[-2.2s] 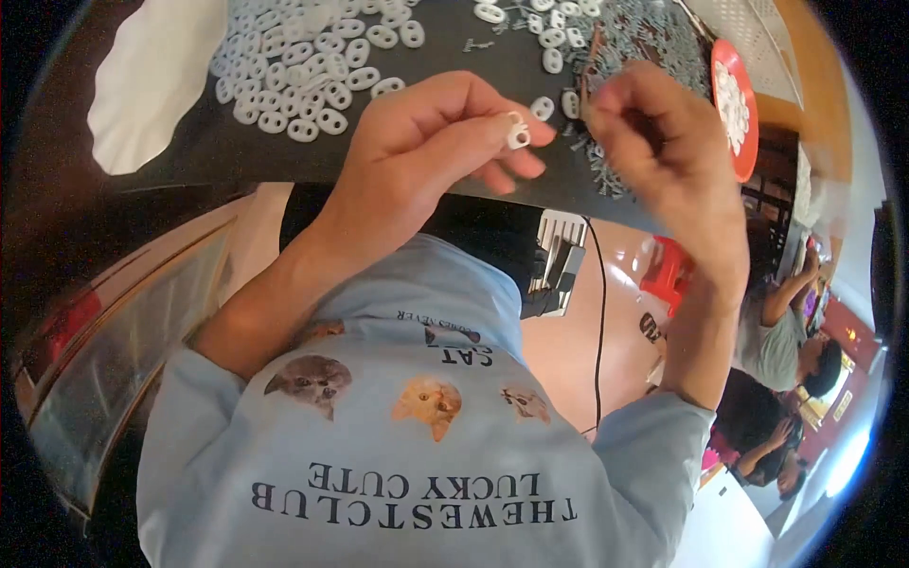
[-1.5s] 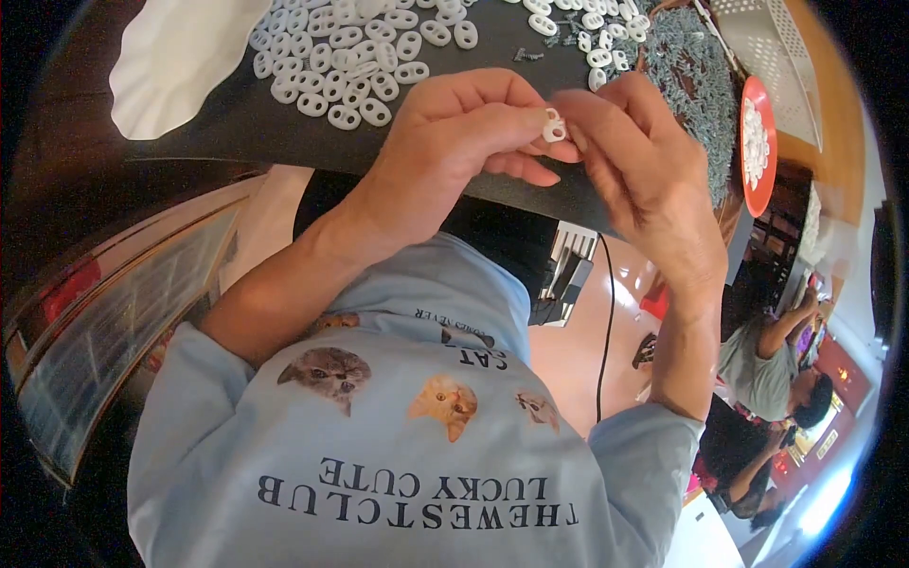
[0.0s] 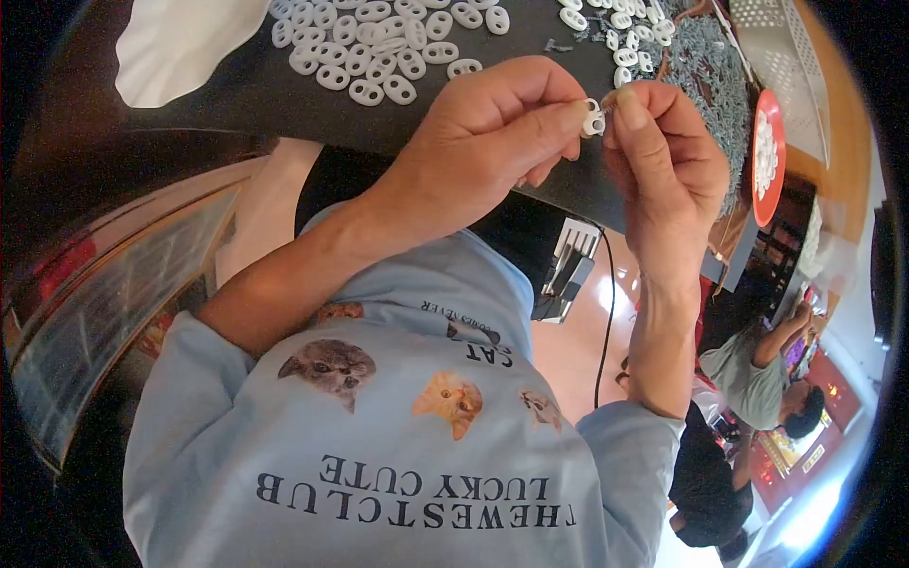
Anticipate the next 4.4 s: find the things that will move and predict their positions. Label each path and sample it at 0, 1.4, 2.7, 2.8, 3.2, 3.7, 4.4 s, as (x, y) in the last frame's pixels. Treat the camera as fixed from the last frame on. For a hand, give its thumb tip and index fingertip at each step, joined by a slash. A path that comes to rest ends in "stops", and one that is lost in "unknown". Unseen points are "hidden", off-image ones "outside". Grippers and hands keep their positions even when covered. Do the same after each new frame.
white oval cord lock shell: hidden hidden hidden hidden hidden (561, 11) (628, 94)
small grey metal spring: hidden (611, 116) (599, 117) (600, 116) (598, 111) (596, 108) (592, 103)
left hand: (580, 114)/(590, 126) (589, 121)/(589, 139) (575, 104)/(579, 126) (576, 106)/(578, 127) (579, 113)/(578, 130) (568, 117)/(566, 134) (567, 102)/(569, 121)
right hand: (630, 103)/(613, 102) (626, 121)/(612, 128) (632, 110)/(616, 121) (623, 114)/(612, 126) (631, 91)/(619, 95) (570, 17)/(587, 9) (640, 88)/(639, 113)

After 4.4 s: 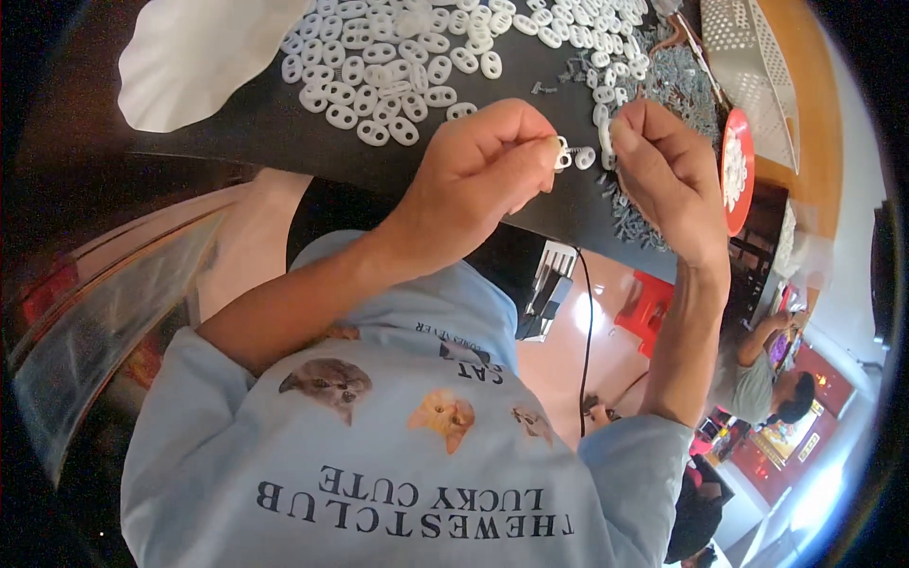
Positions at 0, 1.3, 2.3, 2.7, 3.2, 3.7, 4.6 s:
white plastic cord lock plunger: (562, 155) (567, 163) (568, 167) (567, 186) hidden hidden (569, 204)
white oval cord lock shell: (605, 136) (594, 156) (585, 159) (581, 181) (581, 179) (581, 193) (582, 188)
left hand: (552, 149)/(553, 165) (558, 157)/(558, 171) (554, 154)/(567, 169) (575, 157)/(569, 176) (574, 164)/(567, 180) (580, 179)/(568, 192) (575, 174)/(565, 191)
right hand: (616, 131)/(614, 153) (603, 152)/(605, 168) (558, 183)/(587, 157) (565, 197)/(586, 170) (562, 200)/(577, 213) (561, 216)/(568, 214) (559, 226)/(594, 188)

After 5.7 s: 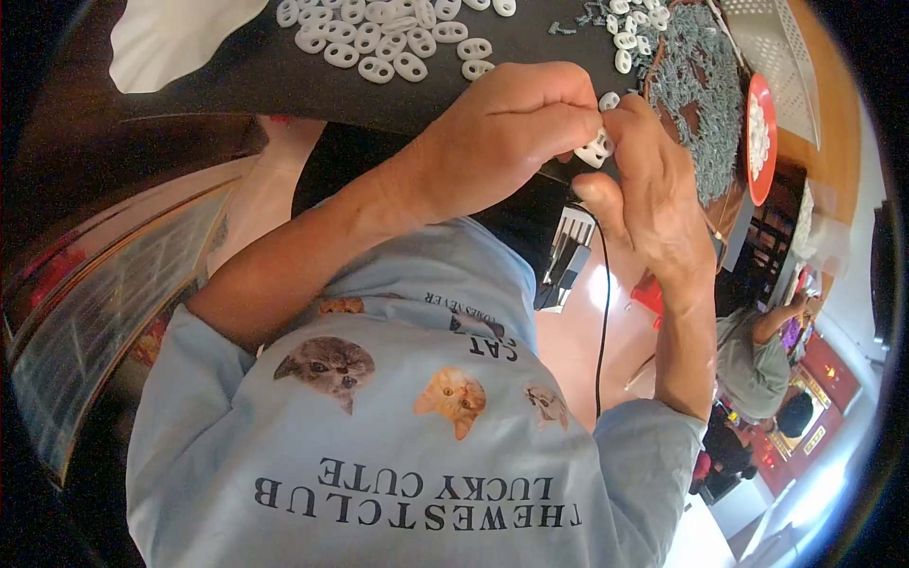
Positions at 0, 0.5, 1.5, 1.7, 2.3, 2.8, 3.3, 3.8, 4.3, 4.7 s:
left hand: (597, 127)/(582, 146) (588, 128)/(564, 149) (598, 136)/(578, 155) (598, 131)/(579, 157) (600, 142)/(579, 158) (595, 150)/(574, 162) (606, 159)/(585, 167) (612, 162)/(590, 167) (597, 159)/(577, 166) (598, 150)/(579, 159)
right hand: (561, 169)/(602, 132) (559, 157)/(595, 138) (619, 140)/(611, 161) (628, 142)/(618, 160) (778, 153)/(766, 166) (702, 73)/(698, 49) (640, 20)/outside outside outside outside

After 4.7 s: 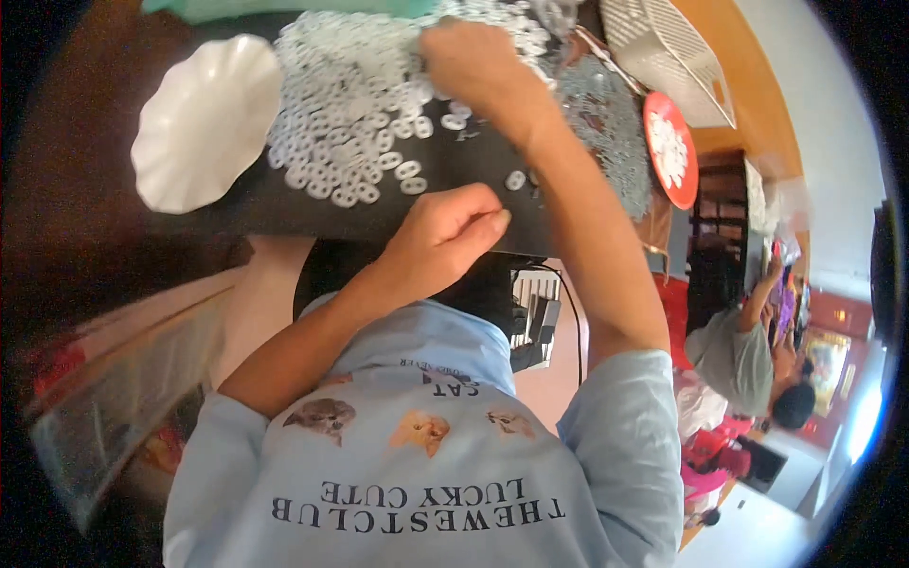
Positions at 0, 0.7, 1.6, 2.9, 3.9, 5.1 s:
white plastic cord lock plunger: hidden (484, 186) (505, 207) (505, 213) (491, 195) (495, 214)
left hand: (503, 223)/(491, 234) (468, 178)/(482, 212) (497, 202)/(502, 220) (495, 209)/(497, 227) (484, 187)/(507, 196) (482, 209)/(486, 228)
right hand: (443, 57)/(445, 55) (513, 218)/(499, 182) (598, 156)/(590, 139) (589, 134)/(590, 126) (528, 189)/(524, 177) (528, 114)/(523, 99)

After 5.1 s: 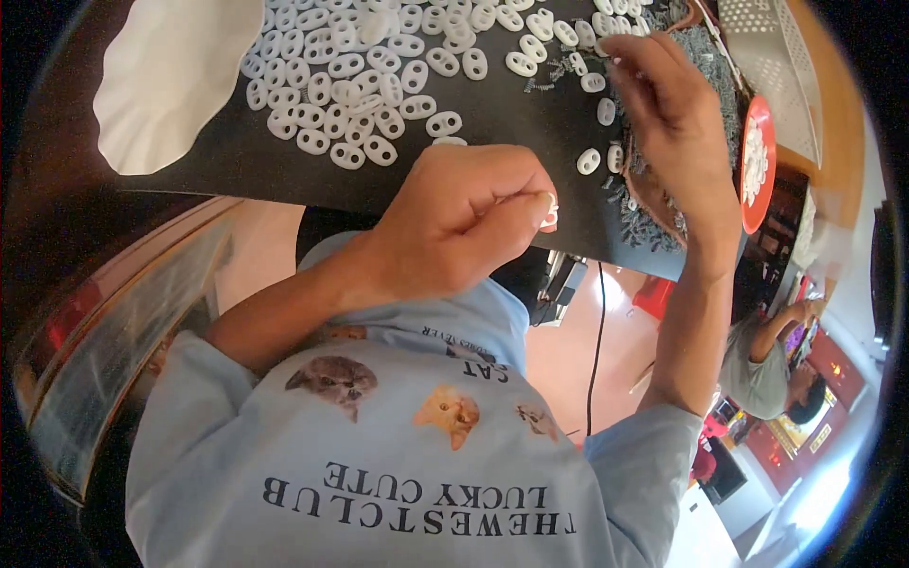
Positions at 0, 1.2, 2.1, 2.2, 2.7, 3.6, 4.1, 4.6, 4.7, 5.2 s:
white plastic cord lock plunger: (550, 213) (550, 186) (534, 150) (545, 158) (553, 178) (539, 193) (544, 206) (549, 213) (546, 205) (554, 191)
small grey metal spring: hidden hidden hidden hidden (568, 175) (562, 188) (558, 196) (561, 206) (562, 199) (567, 185)
left hand: (533, 203)/(533, 226) (525, 179)/(549, 192) (518, 142)/(553, 162) (524, 149)/(549, 171) (536, 182)/(541, 199) (523, 192)/(525, 214) (532, 198)/(529, 221) (536, 199)/(524, 226) (539, 199)/(530, 223) (537, 188)/(537, 207)
right hand: (618, 74)/(615, 52) (616, 50)/(621, 52) (571, 157)/(582, 147) (583, 159)/(595, 158) (579, 164)/(580, 168) (556, 183)/(561, 198) (570, 193)/(572, 205) (582, 211)/(596, 222) (642, 234)/(651, 252) (694, 257)/(695, 255)

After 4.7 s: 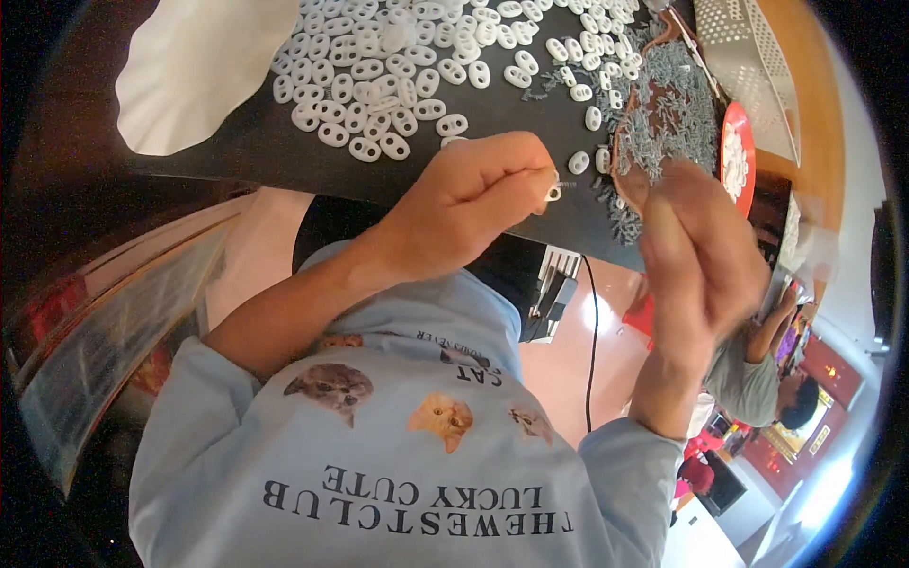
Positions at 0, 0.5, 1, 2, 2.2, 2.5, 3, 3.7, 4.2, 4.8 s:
left hand: (547, 184)/(538, 209) (545, 172)/(544, 193) (534, 181)/(530, 202) (544, 185)/(537, 199) (545, 185)/(537, 198) (545, 187)/(538, 196) (546, 185)/(538, 194) stops
right hand: (639, 202)/(648, 221) (686, 229)/(687, 230) (631, 99)/(620, 71) (621, 29)/(607, 10) (612, 18)/outside (596, 12)/outside (602, 14)/(591, 2) (609, 37)/(602, 22) outside outside

